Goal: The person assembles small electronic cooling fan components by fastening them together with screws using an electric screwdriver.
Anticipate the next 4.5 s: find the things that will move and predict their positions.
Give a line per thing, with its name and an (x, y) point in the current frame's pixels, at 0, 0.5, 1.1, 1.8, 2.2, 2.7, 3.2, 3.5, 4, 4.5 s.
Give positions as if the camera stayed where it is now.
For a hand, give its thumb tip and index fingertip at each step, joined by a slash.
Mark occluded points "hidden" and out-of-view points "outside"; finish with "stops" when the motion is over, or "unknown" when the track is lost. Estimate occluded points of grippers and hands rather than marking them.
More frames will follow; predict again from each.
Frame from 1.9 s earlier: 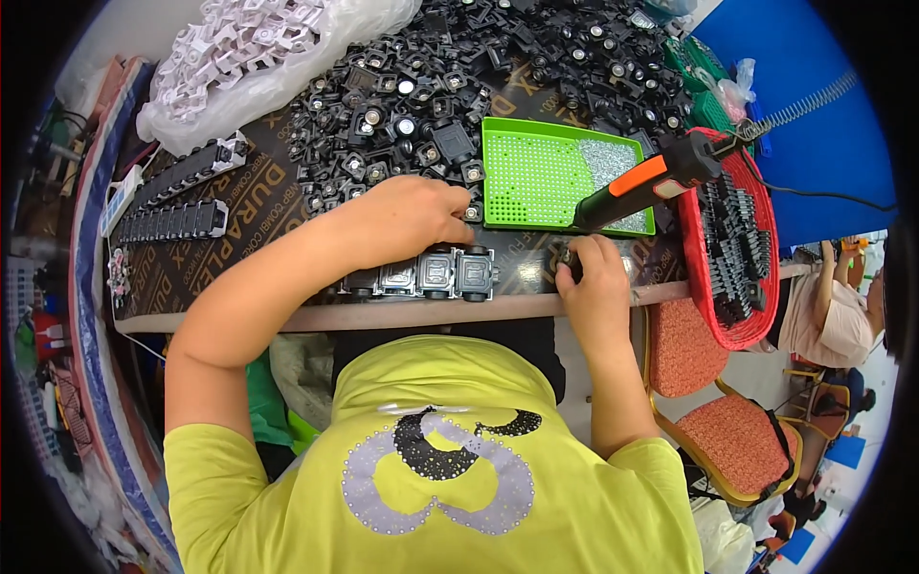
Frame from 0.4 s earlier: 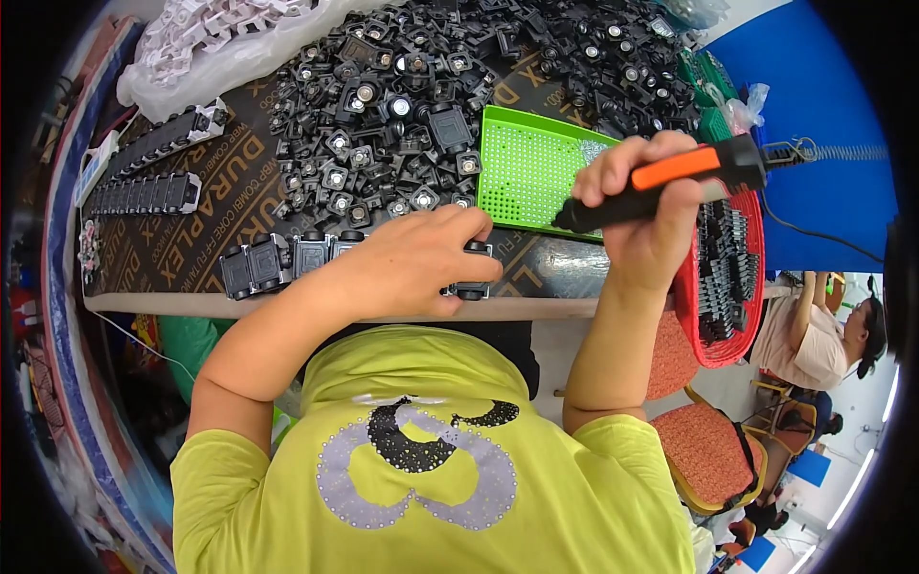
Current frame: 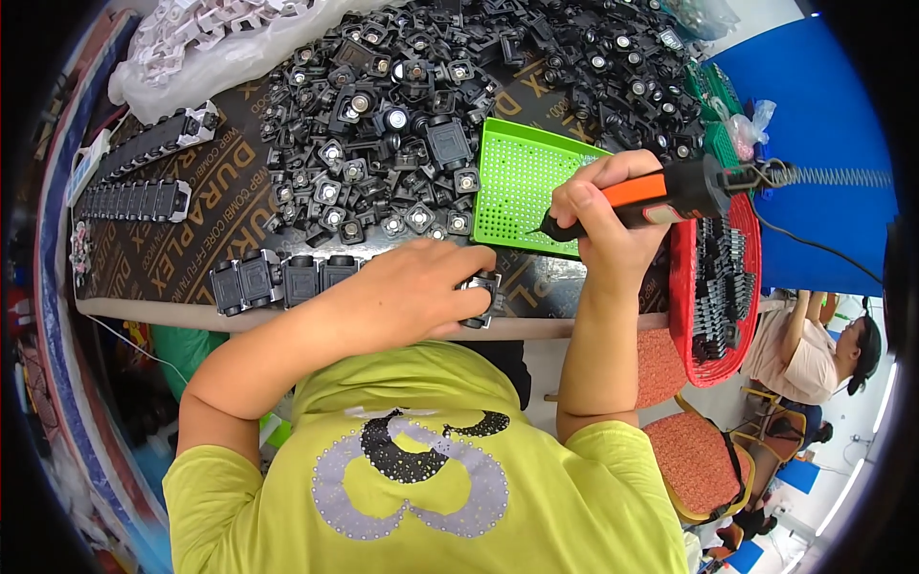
black and orange electric screwdriver: (646, 198) (645, 237) (642, 242) (684, 276) (652, 292) (645, 291) (634, 301) (620, 307) (653, 233) (657, 233)
black and silver wheeled chassis: (481, 298) (476, 295) (477, 295) (479, 293) (479, 294) (481, 293) (482, 292) (479, 292) (491, 286) (494, 285)
left hand: (458, 331)/(464, 303) (458, 334)/(478, 299) (455, 331)/(470, 295) (458, 326)/(472, 293) (459, 329)/(471, 295) (457, 329)/(471, 294) (457, 322)/(472, 296) (455, 316)/(472, 291) (466, 312)/(483, 287) (470, 314)/(483, 283)
right hand: (560, 186)/(604, 174) (565, 204)/(598, 197) (561, 204)/(591, 197) (617, 252)/(655, 225) (538, 288)/(599, 252) (556, 281)/(606, 251) (493, 288)/(537, 265) (497, 269)/(539, 260) (564, 199)/(611, 196) (572, 200)/(614, 197)

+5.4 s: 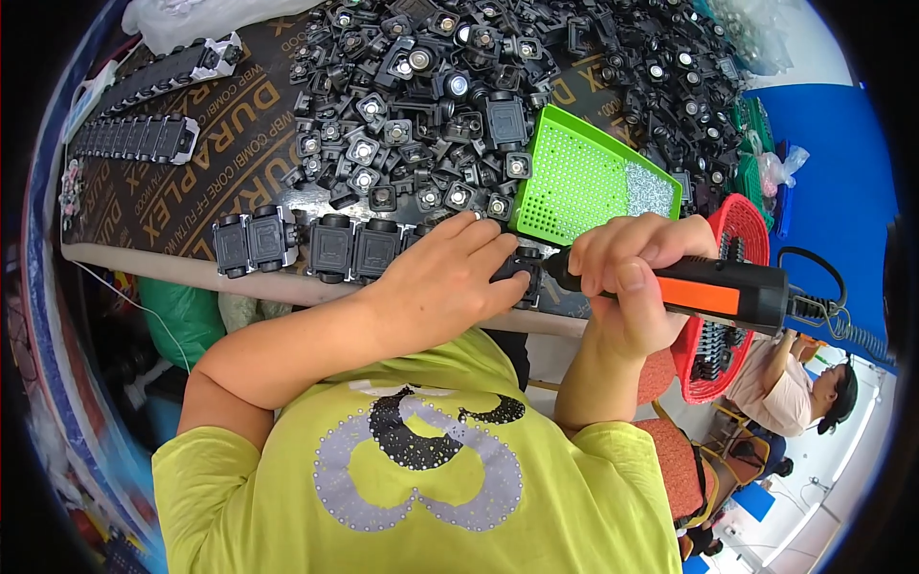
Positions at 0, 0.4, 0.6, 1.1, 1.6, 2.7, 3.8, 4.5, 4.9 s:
black and orange electric screwdriver: (675, 284) (666, 307) (660, 308) (636, 300) (700, 260) (689, 338) (685, 326) (677, 246) (714, 293)
right hand: (609, 261)/(658, 251) (553, 305)/(613, 281) (547, 314)/(598, 291) (533, 271)/(584, 266) (648, 220)/(692, 227) (627, 338)/(676, 314) (610, 332)/(663, 300) (620, 204)/(662, 211) (690, 262)/(717, 262)

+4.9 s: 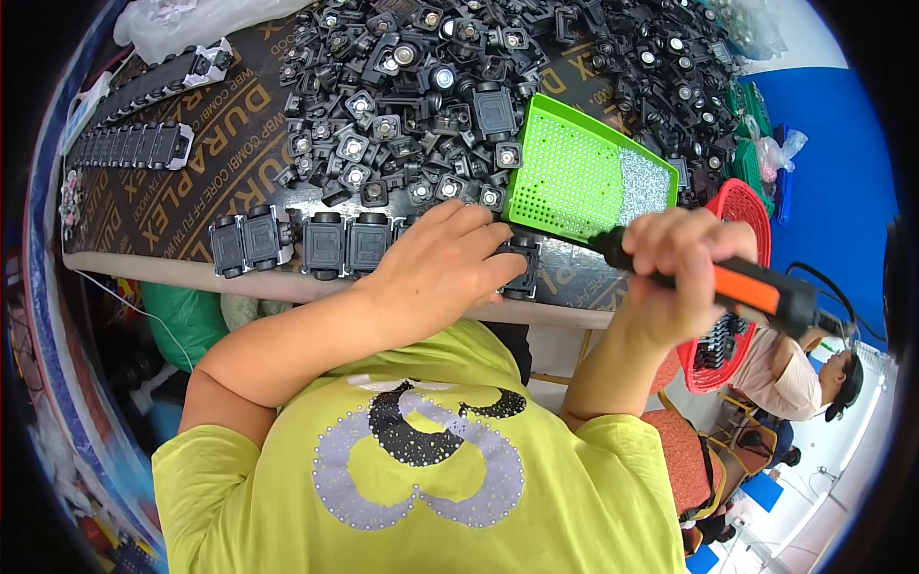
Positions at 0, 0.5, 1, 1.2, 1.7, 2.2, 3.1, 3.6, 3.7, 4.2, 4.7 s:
black and orange electric screwdriver: (711, 277) (657, 316) (617, 356) (622, 342) (691, 249) (676, 241) (675, 284) (660, 256) (654, 255) (629, 257) (586, 296)
left hand: (488, 300)/(515, 266) (492, 296)/(514, 266) (496, 284)/(508, 268) (496, 283)/(509, 269) (487, 297)/(515, 275) (529, 319)/(550, 293) (444, 295)/(487, 268) (442, 304)/(454, 239) (448, 300)/(465, 228) (449, 285)/(468, 223) (448, 287)/(470, 226)
right hand: (685, 245)/(713, 246) (571, 311)/(632, 289) (518, 335)/(566, 325) (529, 319)/(583, 306) (643, 210)/(683, 216) (629, 205)/(661, 211) (601, 265)/(660, 249) (592, 229)/(626, 212) (561, 231)/(615, 217) (502, 244)/(570, 222) (463, 303)/(513, 277)

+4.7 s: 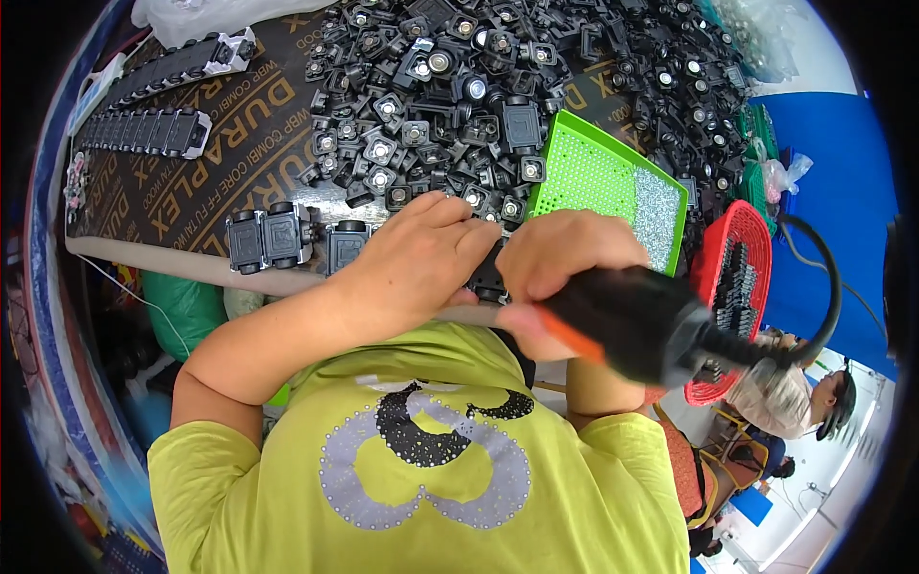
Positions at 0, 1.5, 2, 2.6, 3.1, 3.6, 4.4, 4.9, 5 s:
black and orange electric screwdriver: (610, 313) (688, 252) (687, 336) (649, 330) (703, 271) (684, 241) (681, 305) (653, 297) (640, 304)
black and silver wheeled chassis: (490, 273) (520, 275) stops
left hand: (466, 295)/(493, 237) (492, 307)/(517, 242) (495, 303)/(513, 246) (493, 304)/(514, 248) (492, 307)/(514, 251) (494, 306)/(515, 250) (500, 310)/(518, 249) (504, 306)/(507, 259) (504, 306)/(507, 264)
right hand: (494, 314)/(545, 292) (635, 212)/(675, 222) (608, 333)/(664, 313) (558, 312)/(609, 304) (647, 228)/(695, 235) (633, 198)/(673, 207) (608, 277)/(661, 266) (551, 273)/(610, 260) (549, 264)/(598, 262)

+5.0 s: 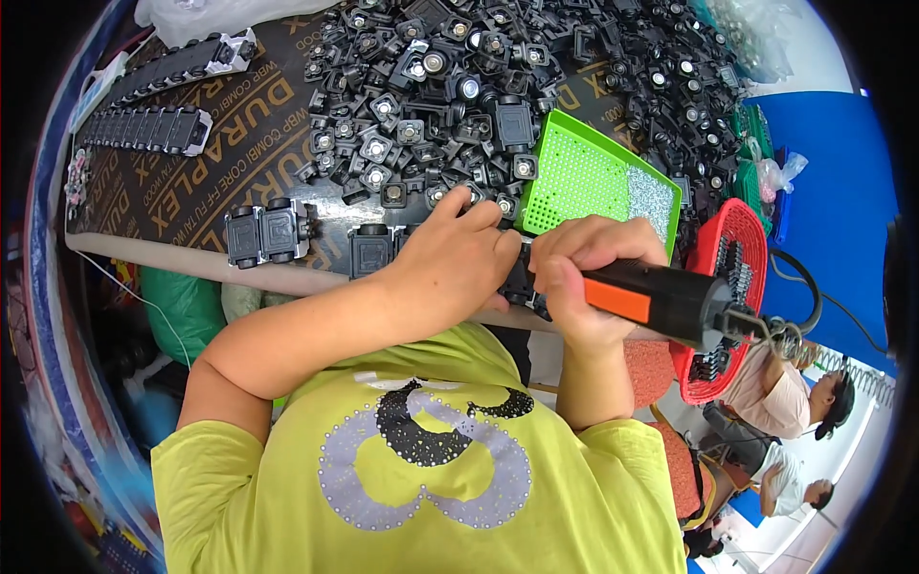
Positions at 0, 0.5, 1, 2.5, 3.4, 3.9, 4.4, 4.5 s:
black and orange electric screwdriver: (632, 293) (660, 313) (680, 238) (656, 344) (619, 350) (688, 235) (680, 233) (691, 238)
black and silver wheeled chassis: (520, 273) (522, 275) (525, 276) (523, 276) (525, 274) (529, 279) (535, 286) (535, 286)
black and silver wheeled chassis: hidden (410, 238) (410, 238) (410, 238) (410, 238) (410, 238) (420, 264) (419, 263)
left hand: (498, 301)/(501, 259) (498, 297)/(501, 258) (499, 309)/(512, 244) (497, 309)/(502, 255) (501, 304)/(499, 257) (513, 279)/(559, 241) (433, 295)/(456, 238) (424, 295)/(449, 237)
right hand: (541, 254)/(589, 251) (559, 334)/(617, 283) (637, 199)/(663, 204) (571, 331)/(624, 311) (539, 349)/(591, 316) (645, 191)/(678, 204) (635, 190)/(666, 198) (655, 198)/(687, 208)

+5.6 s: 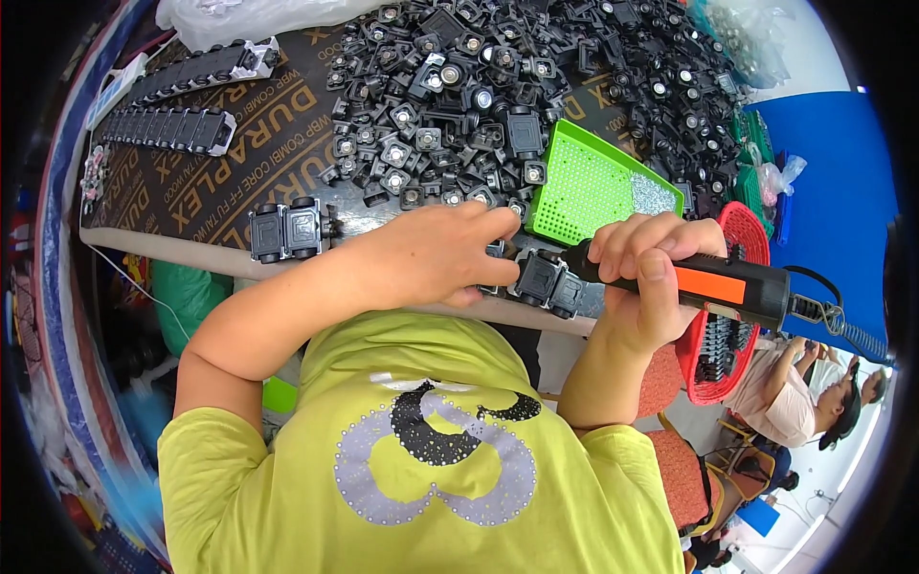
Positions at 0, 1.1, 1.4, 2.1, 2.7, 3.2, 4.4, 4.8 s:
black and orange electric screwdriver: (682, 278) (638, 277) (619, 304) (695, 286) (677, 219) (703, 249) (601, 280) (683, 218)
black and silver wheeled chassis: (492, 267) (493, 270) (495, 270) (511, 267) (522, 265) (521, 264) (508, 257) (522, 265)
left hand: (471, 297)/(495, 277) (471, 302)/(490, 279) (471, 300)/(487, 281) (485, 291)/(503, 272) (493, 298)/(516, 270) (495, 298)/(517, 270) (497, 285)/(511, 270) (495, 293)/(516, 269)
right hand: (634, 252)/(679, 244) (531, 265)/(594, 246) (514, 311)/(563, 284) (666, 288)/(681, 260) (630, 178)/(662, 189) (676, 216)/(700, 217) (526, 272)/(569, 250) (639, 177)/(670, 190)

